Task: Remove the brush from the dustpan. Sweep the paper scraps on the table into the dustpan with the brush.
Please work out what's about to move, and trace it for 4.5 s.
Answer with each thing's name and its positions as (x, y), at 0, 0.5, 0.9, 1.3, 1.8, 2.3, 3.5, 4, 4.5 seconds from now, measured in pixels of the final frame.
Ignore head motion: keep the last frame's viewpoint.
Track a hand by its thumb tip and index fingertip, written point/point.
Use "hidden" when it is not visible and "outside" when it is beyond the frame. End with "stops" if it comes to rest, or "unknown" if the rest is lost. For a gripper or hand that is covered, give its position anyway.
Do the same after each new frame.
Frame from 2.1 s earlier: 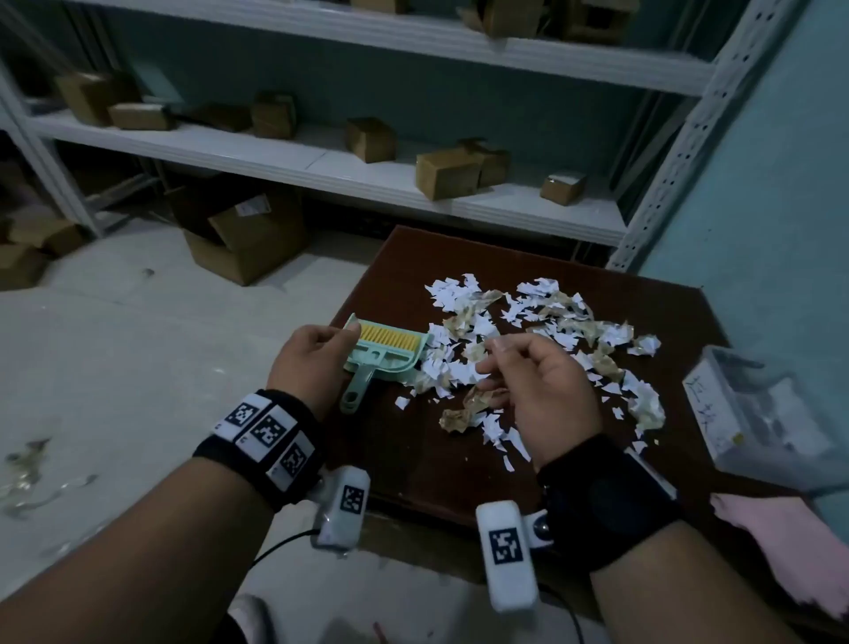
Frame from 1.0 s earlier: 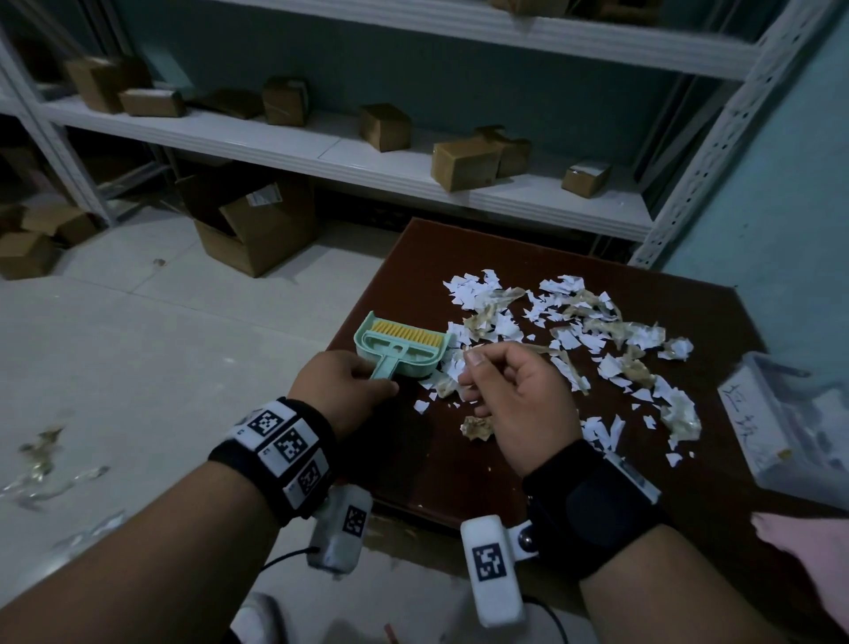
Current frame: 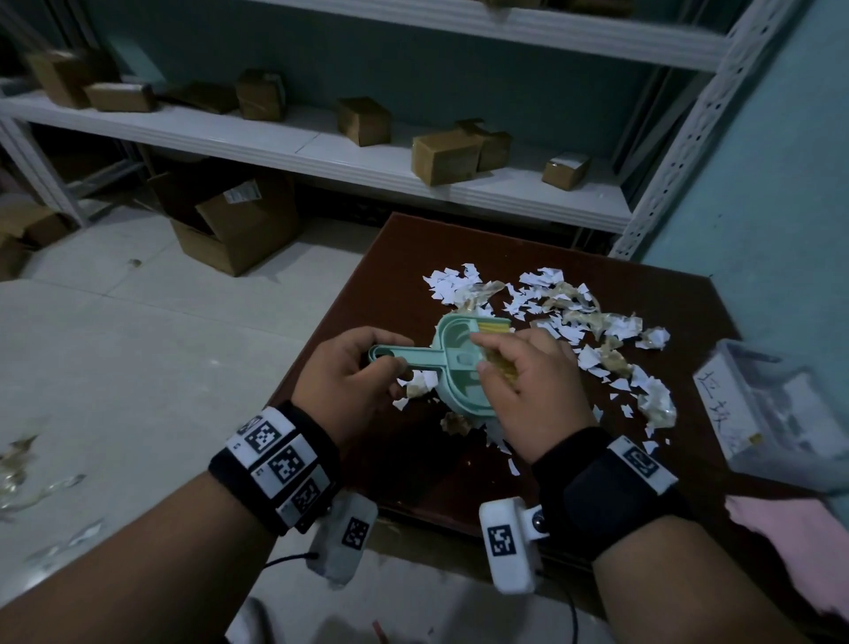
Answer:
mint green dustpan: (464, 365) (479, 387) (507, 391) (501, 390) (509, 391) (515, 405) (314, 367) (323, 375) (328, 381)
green hand brush with yellow bristles: (471, 355) (481, 380) (505, 383) (526, 383) (532, 386) (508, 395) (492, 396) (445, 382) (443, 393)
pile of white and brown paper scraps: (550, 323) (550, 323) (550, 323) (550, 323) (550, 323) (550, 323) (550, 323) (550, 323) (532, 325)
left hand: (397, 362)/(412, 354) (415, 371)/(426, 362) (443, 386)/(448, 371) (430, 384)/(436, 369) (434, 382)/(440, 370) (443, 389)/(449, 378) (197, 338)/(225, 342) (217, 344)/(249, 346) (263, 330)/(255, 351)
right hand: (481, 361)/(471, 338) (472, 388)/(473, 360) (500, 389)/(499, 365) (525, 390)/(526, 370) (529, 390)/(519, 366) (497, 404)/(493, 382) (568, 363)/(547, 373) (498, 350)/(483, 359) (491, 359)/(479, 370)

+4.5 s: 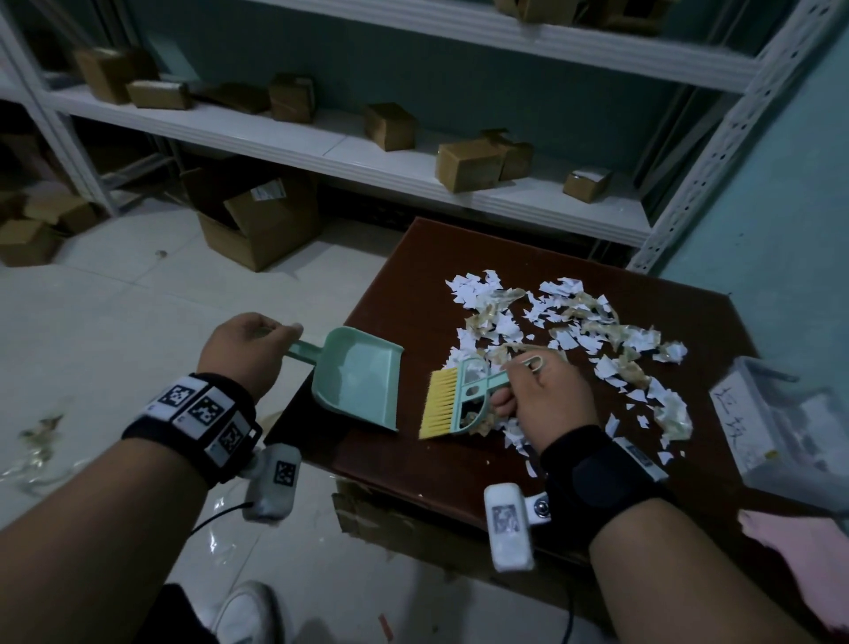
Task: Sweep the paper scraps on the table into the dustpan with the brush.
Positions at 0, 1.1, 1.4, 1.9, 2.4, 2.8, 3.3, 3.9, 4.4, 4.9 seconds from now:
mint green dustpan: (356, 376) (376, 377) (363, 376) (374, 376) (421, 392) (452, 406) (478, 418) (495, 421) (487, 415) (460, 393)
green hand brush with yellow bristles: (467, 393) (506, 376) (470, 357) (490, 365) (553, 401) (629, 414) (686, 470) (595, 444) (595, 415) (636, 398)
pile of white and brown paper scraps: (554, 332) (581, 326) (576, 327) (569, 327) (568, 337) (562, 358) (565, 363) (550, 349) (539, 337) (533, 341)
left hand: (297, 324)/(288, 343) (310, 324)/(305, 346) (298, 323)/(293, 345) (313, 321)/(309, 340) (359, 333)/(357, 352) (397, 345)/(392, 364) (427, 356)/(421, 369) (446, 364)/(438, 380) (435, 360)/(426, 379) (404, 345)/(396, 365)
right hand: (514, 362)/(502, 373) (562, 351)/(547, 355) (519, 349)/(509, 346) (544, 358)/(535, 359) (616, 392)/(597, 400) (707, 385)/(687, 395) (708, 404)/(704, 427) (617, 388)/(612, 405) (636, 364)/(625, 383) (654, 360)/(648, 374)

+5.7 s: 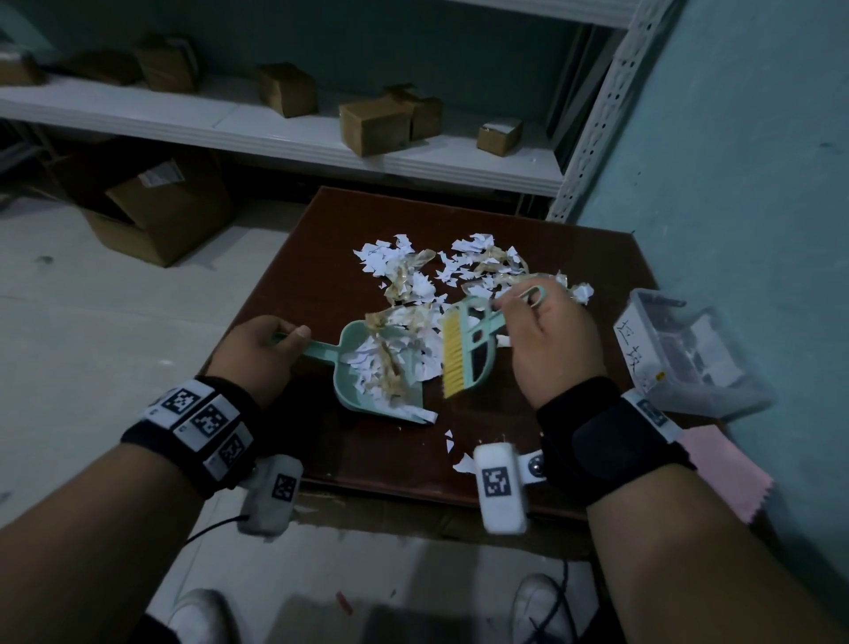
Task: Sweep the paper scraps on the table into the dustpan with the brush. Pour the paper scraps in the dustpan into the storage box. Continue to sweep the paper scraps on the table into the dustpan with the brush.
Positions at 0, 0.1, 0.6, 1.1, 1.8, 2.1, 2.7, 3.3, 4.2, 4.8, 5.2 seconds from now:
mint green dustpan: (375, 368) (369, 368) (379, 375) (392, 347) (603, 297) (662, 307) (665, 301) (641, 285) (347, 308) (338, 270) (337, 248)
green hand brush with yellow bristles: (471, 341) (508, 351) (452, 373) (508, 331) (774, 302) (806, 310) (773, 333) (767, 325) (502, 420) (486, 359) (376, 365)
pile of white and brown paper scraps: (431, 296) (438, 299) (452, 291) (482, 287) stops
left hand: (308, 325)/(303, 348) (302, 323)/(300, 345) (308, 329)/(304, 351) (310, 309)/(316, 334) (546, 236)/(539, 261) (639, 230)/(619, 253) (643, 224)/(622, 241) (598, 214)/(587, 232) (250, 298)/(256, 326) (238, 270)/(248, 289) (242, 259)/(253, 275)
right hand: (517, 290)/(506, 306) (540, 290)/(530, 305) (477, 310)/(470, 325) (569, 279)/(557, 293) outside outside outside/(840, 325) outside/(837, 319) (538, 345)/(533, 365) (541, 300)/(530, 315) (436, 321)/(428, 333)

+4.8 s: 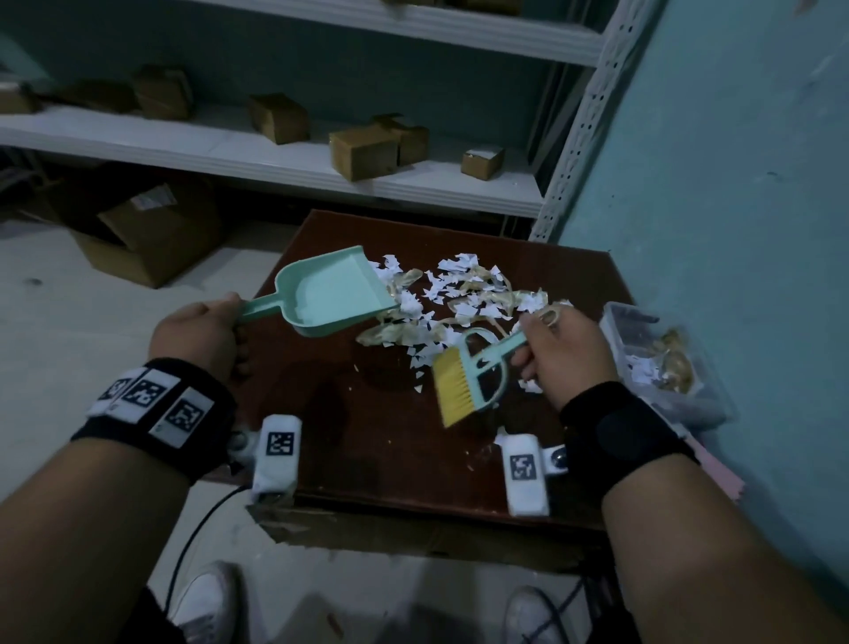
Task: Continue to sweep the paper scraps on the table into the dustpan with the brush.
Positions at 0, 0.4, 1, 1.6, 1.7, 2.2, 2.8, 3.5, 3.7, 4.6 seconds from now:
mint green dustpan: (330, 291) (329, 270) (349, 287) (368, 305) (375, 307) (382, 309) (422, 382) (432, 391) (439, 393) (418, 375)
green hand brush with yellow bristles: (471, 373) (367, 380) (405, 394) (501, 416) (506, 420) (563, 342) (551, 358) (556, 347) (533, 365) (527, 393)
left hand: (235, 291)/(244, 309) (238, 281)/(249, 296) (258, 289)/(268, 303) (282, 298)/(291, 314) (288, 300)/(297, 315) (298, 299)/(306, 315) (373, 345)/(357, 362) (384, 361)/(364, 377) (390, 369)/(369, 383) (358, 347)/(346, 368)
right hand: (521, 317)/(511, 331) (423, 337)/(416, 350) (455, 338)/(450, 351) (533, 345)/(535, 363) (536, 350)/(540, 368) (592, 308)/(591, 316) (561, 324)/(565, 332) (569, 325)/(572, 340) (540, 327)/(547, 350) (535, 330)/(548, 359)

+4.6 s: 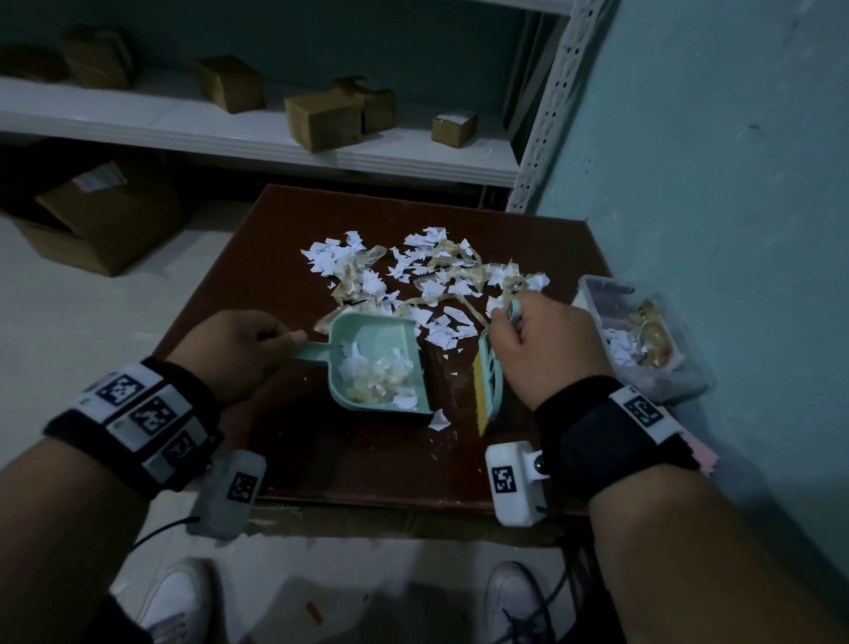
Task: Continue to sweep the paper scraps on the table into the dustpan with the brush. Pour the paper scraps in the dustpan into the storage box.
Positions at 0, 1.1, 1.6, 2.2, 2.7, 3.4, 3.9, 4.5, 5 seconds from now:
mint green dustpan: (374, 361) (363, 383) (364, 375) (367, 378) (368, 378) (366, 379) (361, 369) (463, 338) (602, 300)
green hand brush with yellow bristles: (488, 376) (458, 337) (467, 309) (428, 333) (397, 350) (406, 348) (411, 347) (657, 303) (729, 269)
pile of white and brown paper scraps: (422, 281) (403, 280) (412, 283) (390, 276) (392, 274) (388, 275) (564, 289) stops
left hand: (306, 334)/(293, 358) (299, 354)/(280, 381) (302, 360)/(275, 391) (305, 365)/(273, 401) (308, 368)/(278, 403) (305, 369)/(275, 404) (295, 362)/(273, 393) (392, 332)/(374, 373) (560, 258)/(533, 285)
right hand: (496, 307)/(510, 338) (480, 283)/(478, 306) (475, 304)/(482, 309) (453, 289)/(452, 309) (405, 320)/(412, 332) (425, 294)/(426, 318) (439, 292)/(441, 320) (752, 253)/(722, 274) (842, 233)/(804, 258)

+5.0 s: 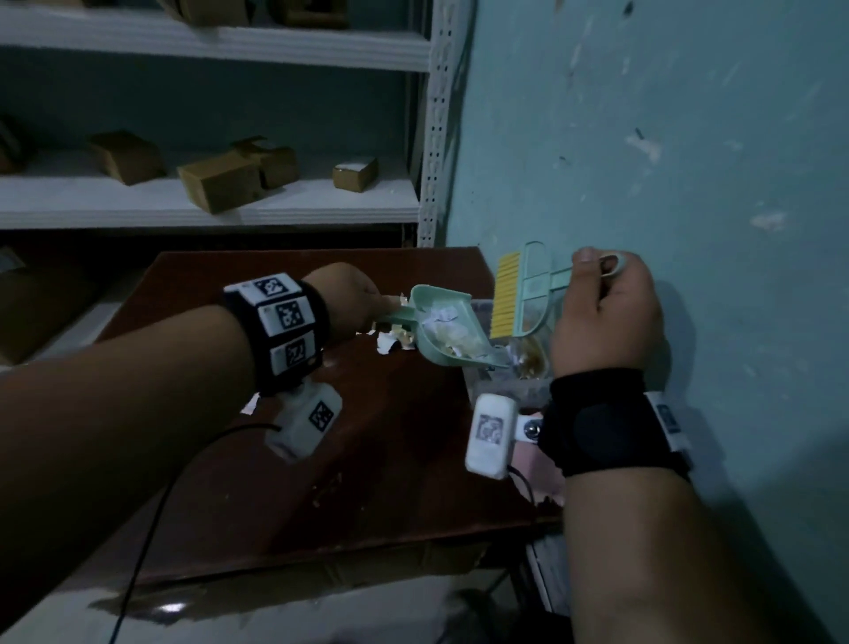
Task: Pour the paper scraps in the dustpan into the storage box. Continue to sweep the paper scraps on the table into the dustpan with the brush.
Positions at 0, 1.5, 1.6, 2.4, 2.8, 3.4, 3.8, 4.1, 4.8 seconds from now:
mint green dustpan: (448, 327) (466, 318) (471, 316) (415, 287) (302, 308) (266, 356) (268, 354) (262, 352) (237, 366)
green hand brush with yellow bristles: (528, 288) (506, 315) (521, 324) (515, 298) (444, 300) (393, 316) (382, 295) (396, 258) (354, 333)
pile of white and brown paper scraps: (393, 337) (393, 337) (393, 337) (393, 337) (393, 337) (393, 337) (393, 337) (393, 337) (255, 309)
left hand: (404, 295)/(385, 323) (448, 272)/(420, 291) (444, 271)/(416, 291) (359, 258)/(343, 289) (226, 301)/(219, 334) (195, 358)/(200, 390) (206, 354)/(205, 396) (201, 345)/(199, 389) (178, 358)/(175, 396)
right hand: (594, 249)/(580, 271) (558, 266)/(547, 294) (566, 272)/(555, 295) (573, 257)/(560, 280) (491, 256)/(482, 283) (431, 279)/(429, 312) (415, 260)/(416, 295) (398, 223)/(416, 245) (362, 292)/(387, 314)

